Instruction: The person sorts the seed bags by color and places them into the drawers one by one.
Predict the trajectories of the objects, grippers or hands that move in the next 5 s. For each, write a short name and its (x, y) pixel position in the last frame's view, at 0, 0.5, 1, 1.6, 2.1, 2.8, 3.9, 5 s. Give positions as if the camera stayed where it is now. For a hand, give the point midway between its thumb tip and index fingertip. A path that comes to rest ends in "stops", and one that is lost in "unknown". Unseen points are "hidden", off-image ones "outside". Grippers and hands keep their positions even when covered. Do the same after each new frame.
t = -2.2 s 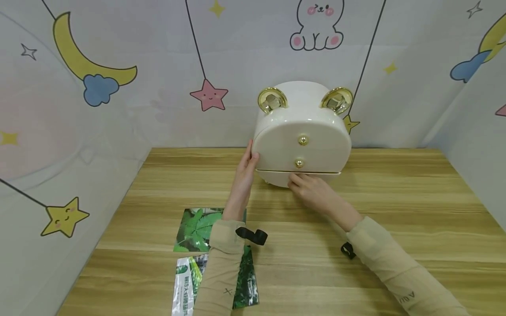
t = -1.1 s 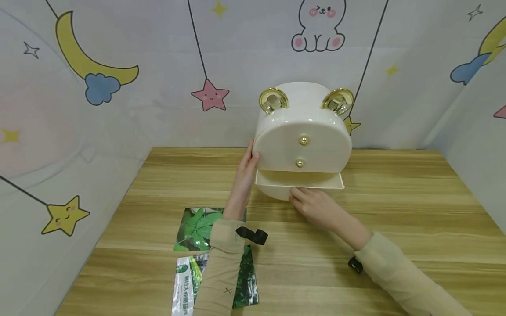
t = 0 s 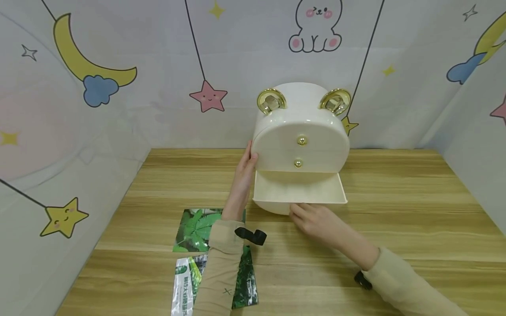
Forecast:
white bottom drawer with gold knob: (299, 196) (300, 199) (300, 202) (302, 203) (317, 203) stops
green vegetable seed bag with white label: (198, 277) (198, 277) (198, 277) (198, 277) (198, 277) (198, 277) (198, 277) (218, 278)
left hand: (248, 145) (249, 145) (249, 146) (247, 146) (240, 149) (244, 184) (234, 280) (231, 289)
right hand: (290, 212) (291, 217) (292, 221) (292, 223) (290, 234) (276, 254) (246, 281) (239, 286)

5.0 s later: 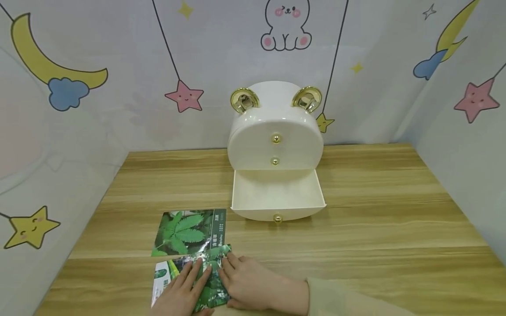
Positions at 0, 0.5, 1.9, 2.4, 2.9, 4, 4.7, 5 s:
green vegetable seed bag with white label: (198, 278) (198, 274) (222, 252) (244, 229) (264, 209) (272, 187) stops
left hand: (211, 288) (211, 289) (208, 265) (218, 242) (233, 217) (247, 194) (249, 191) (252, 191)
right hand: (218, 284) (219, 299) (258, 249) (285, 229) (298, 212) (299, 194) (297, 191) (293, 193)

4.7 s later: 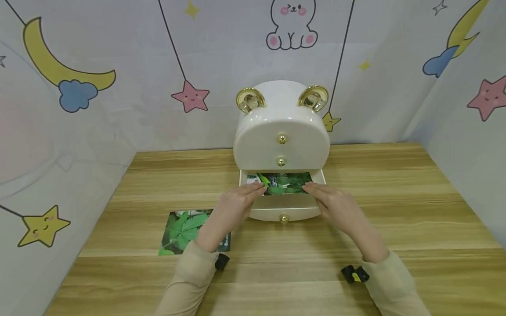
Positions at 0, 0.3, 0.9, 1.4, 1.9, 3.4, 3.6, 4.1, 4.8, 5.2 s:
left hand: (255, 191) (257, 191) (260, 193) (262, 195) (264, 199) (230, 223) (224, 224) (212, 229) (203, 235) (199, 235)
right hand: (303, 191) (299, 193) (299, 193) (298, 194) (295, 197) (262, 217) (257, 221) (245, 228) (231, 238) (225, 239)

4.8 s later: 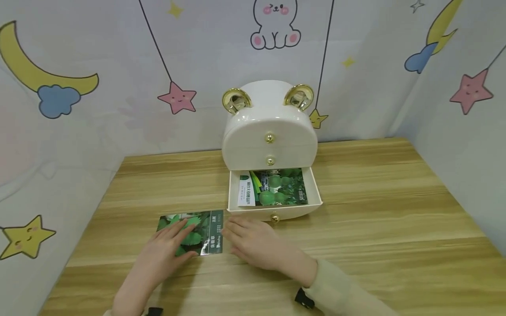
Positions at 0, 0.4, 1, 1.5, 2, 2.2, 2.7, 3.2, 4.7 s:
left hand: (194, 237) (190, 238) (187, 240) (188, 241) (191, 240) (191, 241) (192, 244) (190, 247) (178, 238)
right hand: (222, 239) (216, 240) (211, 239) (211, 238) (210, 238) (211, 236) (211, 236) (210, 240) (210, 232)

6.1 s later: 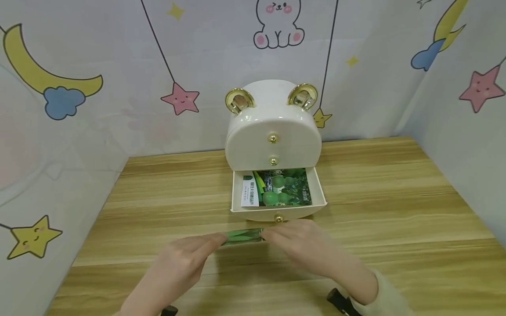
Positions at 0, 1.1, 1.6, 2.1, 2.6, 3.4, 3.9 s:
green seed bag with mimosa leaf picture: (241, 237) (274, 211) (277, 192) (277, 186) (277, 186) (275, 190) (275, 190)
left hand: (215, 242) (242, 214) (244, 197) (246, 193) (254, 194) (242, 183) (216, 148)
right hand: (266, 236) (307, 209) (304, 193) (300, 188) (293, 191) (291, 195) (276, 220)

